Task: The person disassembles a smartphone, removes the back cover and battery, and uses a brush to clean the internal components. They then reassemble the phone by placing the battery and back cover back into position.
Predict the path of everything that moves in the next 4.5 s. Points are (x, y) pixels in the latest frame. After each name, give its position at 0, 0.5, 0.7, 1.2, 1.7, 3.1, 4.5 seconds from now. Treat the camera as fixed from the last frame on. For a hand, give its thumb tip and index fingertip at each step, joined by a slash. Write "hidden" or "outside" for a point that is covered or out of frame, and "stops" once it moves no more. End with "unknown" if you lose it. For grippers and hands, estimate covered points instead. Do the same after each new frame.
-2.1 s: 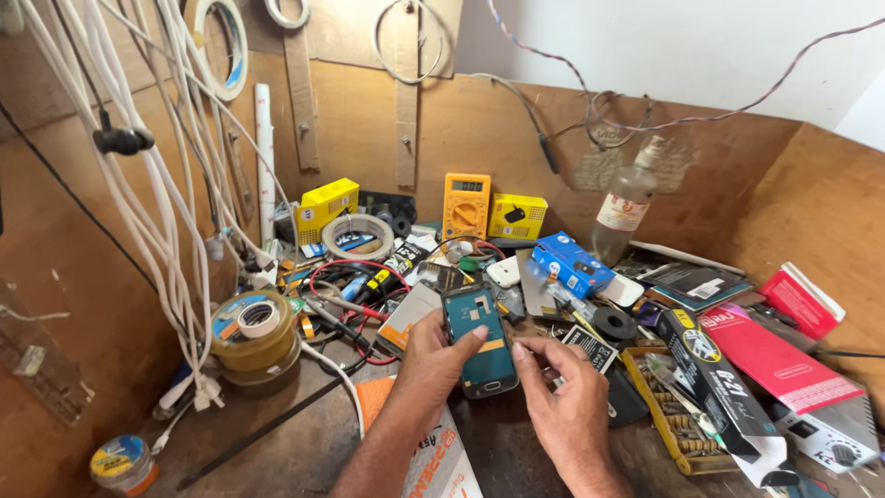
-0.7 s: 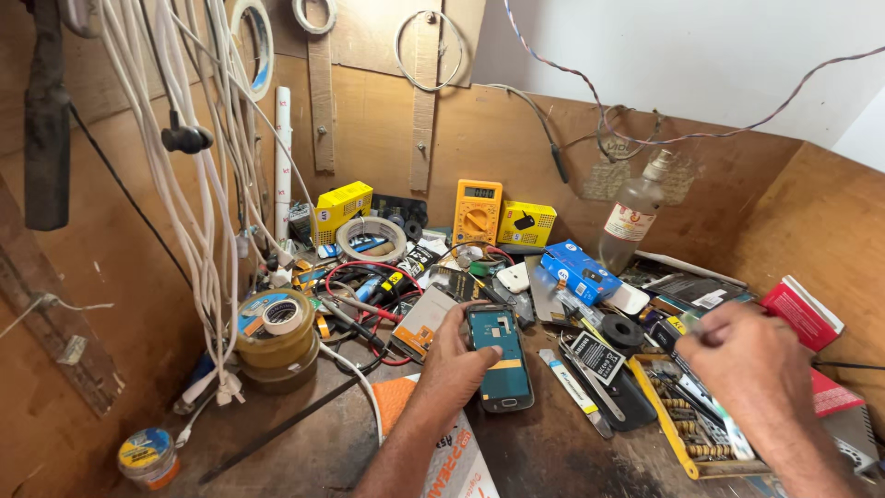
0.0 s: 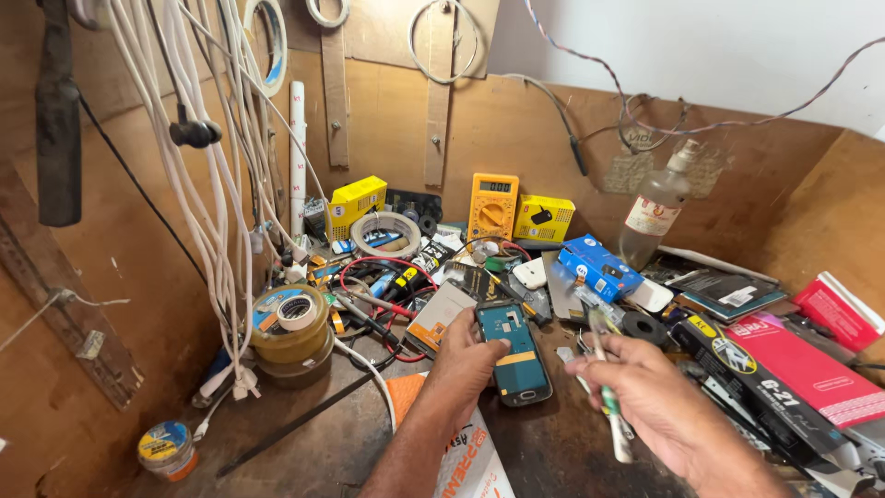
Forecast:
white and green toothbrush: (608, 390) (568, 339) (519, 349) (504, 353) (533, 340) (520, 348) (545, 347)
right hand: (579, 362)/(580, 347) (576, 340)/(565, 332) (533, 352)/(532, 327) (518, 359)/(516, 326) (529, 360)/(530, 335) (528, 361)/(525, 332) (551, 357)/(553, 331)

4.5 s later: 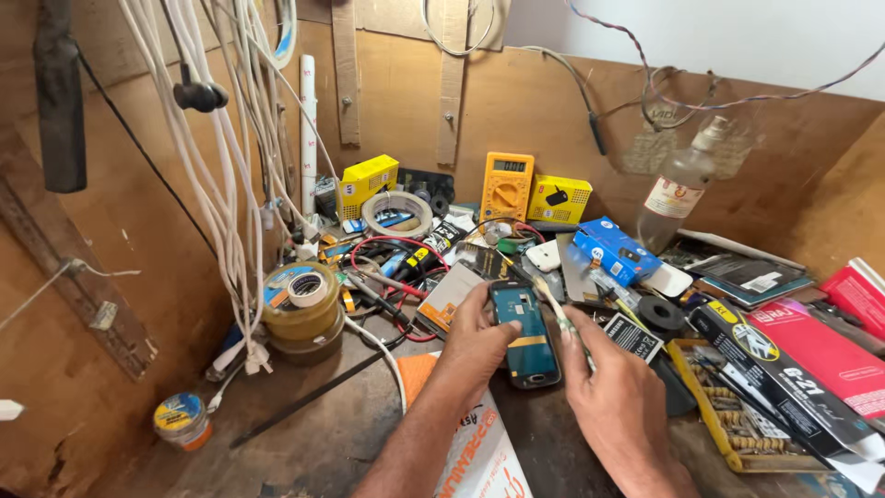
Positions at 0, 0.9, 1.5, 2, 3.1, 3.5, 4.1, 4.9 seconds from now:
opened smartphone with teal interior: (524, 333) (523, 333) (524, 333) (522, 330) (512, 322) (512, 323) (519, 327) (560, 345)
white and green toothbrush: (566, 325) (617, 356) (631, 404) (605, 401) (596, 393) (596, 396) (567, 346) (622, 313)
left hand: (520, 326)/(516, 285) (518, 326)/(512, 290) (519, 324)/(509, 290) (515, 322)/(504, 286) (504, 316)/(490, 284) (508, 314)/(495, 281) (513, 317)/(499, 281) (555, 332)/(555, 292)
right hand: (570, 337)/(572, 311) (615, 369)/(619, 342) (636, 416)/(628, 385) (609, 409)/(601, 372) (593, 414)/(592, 374) (602, 407)/(607, 371) (575, 360)/(575, 327) (596, 313)/(598, 330)

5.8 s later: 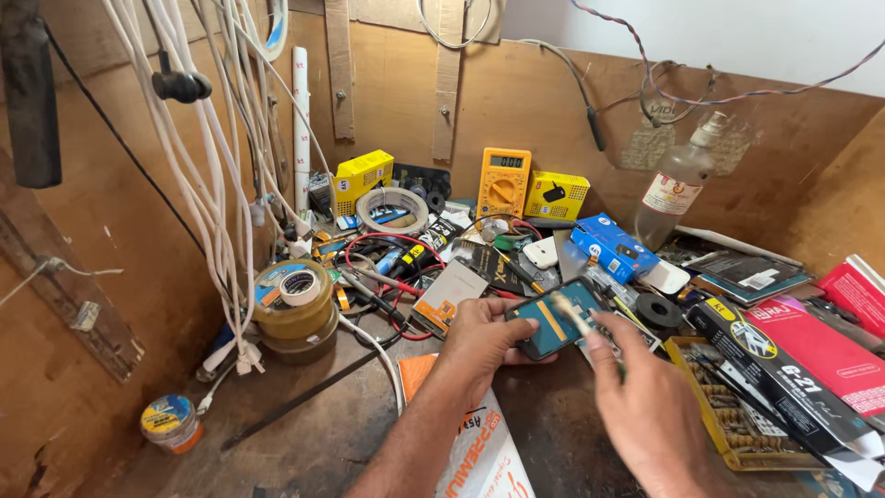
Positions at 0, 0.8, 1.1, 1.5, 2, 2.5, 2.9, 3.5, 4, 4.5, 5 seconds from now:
opened smartphone with teal interior: (555, 320) (552, 326) (555, 325) (559, 327) (563, 321) (563, 322) (556, 346) (562, 350) (554, 348) stops
white and green toothbrush: (590, 333) (563, 337) (593, 326) (583, 332) (646, 306) (624, 324) (567, 341) (569, 328) (560, 334) (599, 349) (623, 370)
left hand: (534, 321)/(535, 311) (535, 324)/(543, 311) (533, 324)/(541, 313) (537, 326)/(543, 312) (536, 322)/(538, 306) (532, 312)/(526, 288) (533, 328)/(536, 306) (535, 331)/(540, 313) (535, 328)/(541, 312) (530, 327)/(536, 313) (524, 328)/(526, 314)
right hand: (595, 343)/(603, 326) (574, 340)/(574, 321) (590, 327)/(586, 306) (586, 338)/(580, 310) (650, 299)/(651, 293) (603, 328)/(602, 352) (570, 352)/(561, 316) (568, 339)/(561, 312) (562, 349)/(555, 318) (594, 363)/(591, 330) (630, 387)/(619, 353)

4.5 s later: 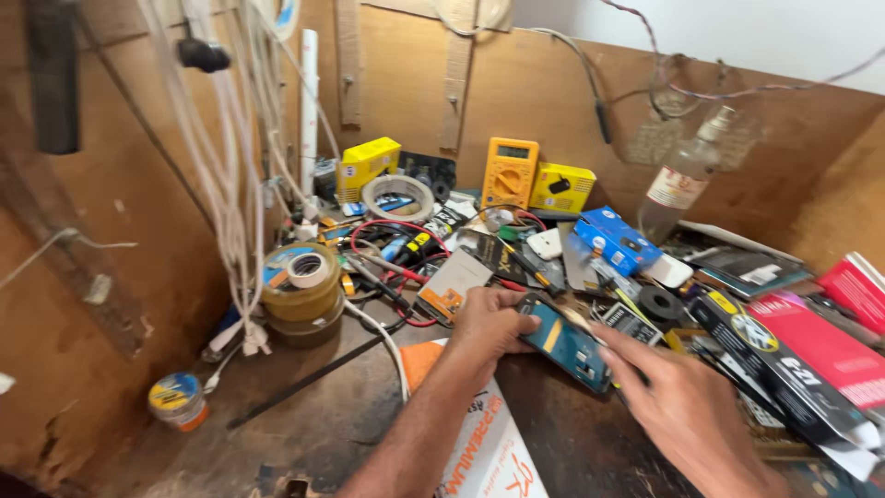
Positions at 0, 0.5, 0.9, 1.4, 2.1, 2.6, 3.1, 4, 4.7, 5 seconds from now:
opened smartphone with teal interior: (566, 342) (562, 342) (560, 308) (560, 318) (552, 317) (555, 311) (564, 336) (550, 340) (550, 342) (557, 335)
white and green toothbrush: (608, 343) (630, 366) (624, 317) (634, 295) (594, 315) (636, 307) (596, 299) (571, 309) (572, 313) (591, 322)
left hand: (538, 320)/(544, 306) (532, 320)/(535, 307) (527, 297)/(523, 280) (548, 313)/(553, 295) (535, 319)/(547, 297) (536, 312)/(544, 291) (557, 327)/(558, 304) (547, 326)/(548, 292) (546, 328)/(545, 291) (544, 327)/(543, 288)
right hand: (603, 356)/(601, 324) (637, 382)/(626, 349) (624, 335)/(618, 346) (625, 301)/(627, 307) (579, 319)/(586, 300) (632, 309)/(638, 303) (596, 308)/(593, 313) (561, 321)/(558, 298) (570, 324)/(571, 303) (587, 322)/(591, 303)

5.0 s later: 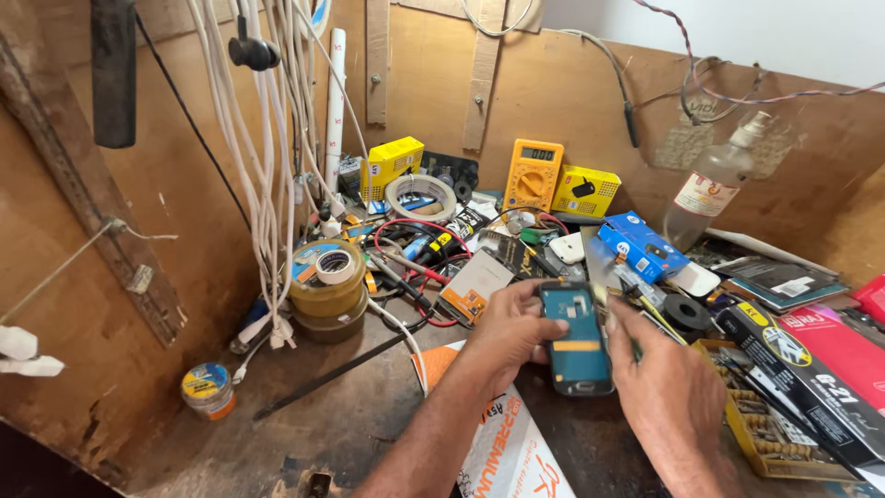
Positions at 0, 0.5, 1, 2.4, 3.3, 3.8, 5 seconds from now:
opened smartphone with teal interior: (575, 339) (566, 335) (559, 344) (560, 341) (562, 350) (565, 346) (557, 346)
white and green toothbrush: (611, 326) (615, 327) (588, 333) (616, 356) (587, 323) (600, 316) (598, 343)
left hand: (563, 331)/(562, 291) (552, 311)/(537, 287) (551, 321)/(552, 286) (548, 318)/(550, 286) (552, 323)/(554, 308) (555, 320)/(557, 303) (548, 320)/(546, 298)
right hand: (608, 326)/(611, 307) (606, 333)/(611, 305) (587, 343)/(587, 317) (611, 362)/(614, 341) (581, 328)/(582, 307) (600, 330)/(604, 313) (598, 351)/(601, 334)

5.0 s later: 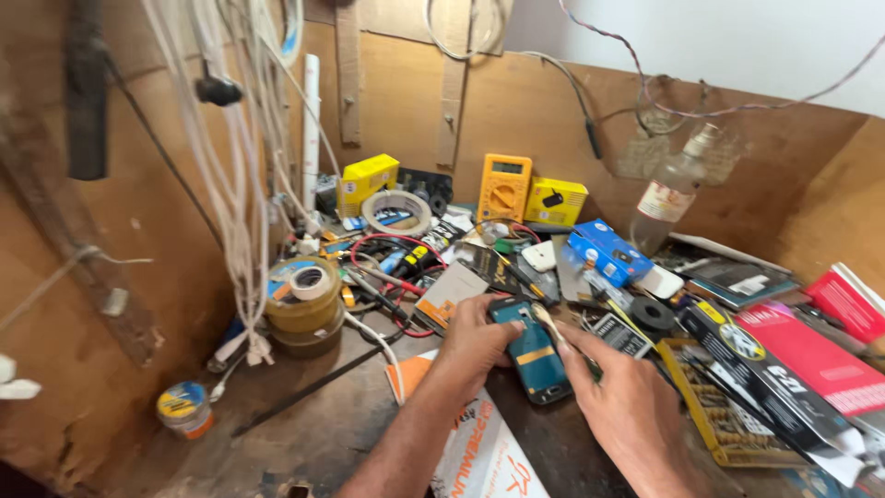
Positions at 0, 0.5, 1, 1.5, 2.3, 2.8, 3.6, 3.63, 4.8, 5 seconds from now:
opened smartphone with teal interior: (531, 350) (529, 348) (528, 347) (527, 342) (525, 322) (488, 309) (533, 348) (534, 350) (560, 380) (560, 380)
white and green toothbrush: (567, 344) (612, 416) (614, 408) (650, 415) (643, 396) (657, 426) stops
silver phone display panel with orange flex: (448, 297) (448, 297) (448, 297) (448, 297) (448, 297) hidden hidden hidden (532, 326) (554, 347)
left hand: (521, 325)/(520, 304) (517, 323)/(515, 303) (518, 320)/(513, 299) (515, 318)/(511, 297) (513, 299)/(495, 270) (473, 270)/(469, 256) (481, 276)/(477, 271) (480, 279)/(476, 270) (525, 306)/(514, 304) (550, 329)/(536, 321)
right hand: (567, 353)/(571, 336) (609, 424)/(604, 386) (609, 415)/(605, 378) (636, 420)/(640, 392) (632, 373)/(640, 352) (546, 344)/(546, 337) (507, 377)/(554, 335) (507, 378)/(553, 337) (590, 333)/(612, 320) (585, 336)/(598, 327)

